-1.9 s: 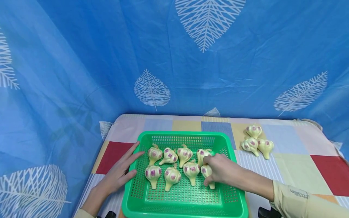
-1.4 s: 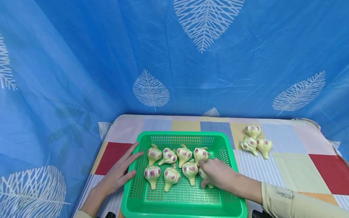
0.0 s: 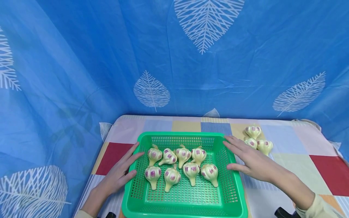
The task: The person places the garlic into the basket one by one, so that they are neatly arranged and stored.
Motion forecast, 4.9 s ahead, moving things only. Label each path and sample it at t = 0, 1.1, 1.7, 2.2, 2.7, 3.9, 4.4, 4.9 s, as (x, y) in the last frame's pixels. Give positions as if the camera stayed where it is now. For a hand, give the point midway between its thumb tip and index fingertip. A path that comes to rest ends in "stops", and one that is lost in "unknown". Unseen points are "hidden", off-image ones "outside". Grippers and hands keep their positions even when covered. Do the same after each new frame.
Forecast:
white garlic bulb with purple marks: (265, 147) (265, 147) (265, 147) (265, 146) (265, 147) (252, 144) (214, 152) (186, 169)
right hand: (226, 154) (281, 157) (269, 145) (262, 141) (262, 145) (248, 142) (208, 155) (180, 175)

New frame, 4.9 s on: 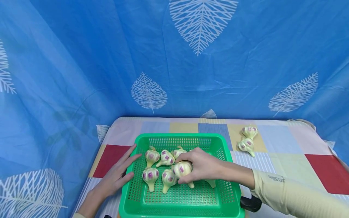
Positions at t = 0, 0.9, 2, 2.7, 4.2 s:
white garlic bulb with purple marks: (183, 170) (150, 202) (151, 196) stops
right hand: (177, 175) (150, 204) (167, 171) (239, 143) (241, 142)

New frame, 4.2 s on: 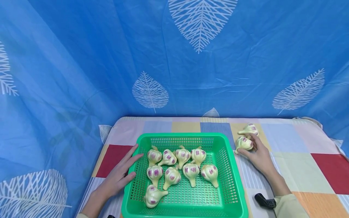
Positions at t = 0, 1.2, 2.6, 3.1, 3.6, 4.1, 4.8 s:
white garlic bulb with purple marks: (244, 144) (251, 136) (191, 162) (175, 195) (174, 196) stops
right hand: (244, 141) (249, 133) (184, 167) (171, 203) (170, 208) (167, 194) (218, 150)

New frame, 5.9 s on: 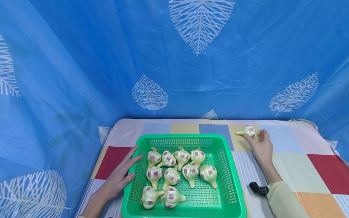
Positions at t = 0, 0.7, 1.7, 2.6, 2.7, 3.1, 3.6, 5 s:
white garlic bulb with purple marks: (248, 131) (249, 130) (254, 128) (216, 153) (210, 157) (193, 182) (181, 199) (180, 205)
right hand: (258, 132) (250, 127) (253, 126) (214, 152) (209, 157) (189, 185) (182, 206) (180, 208)

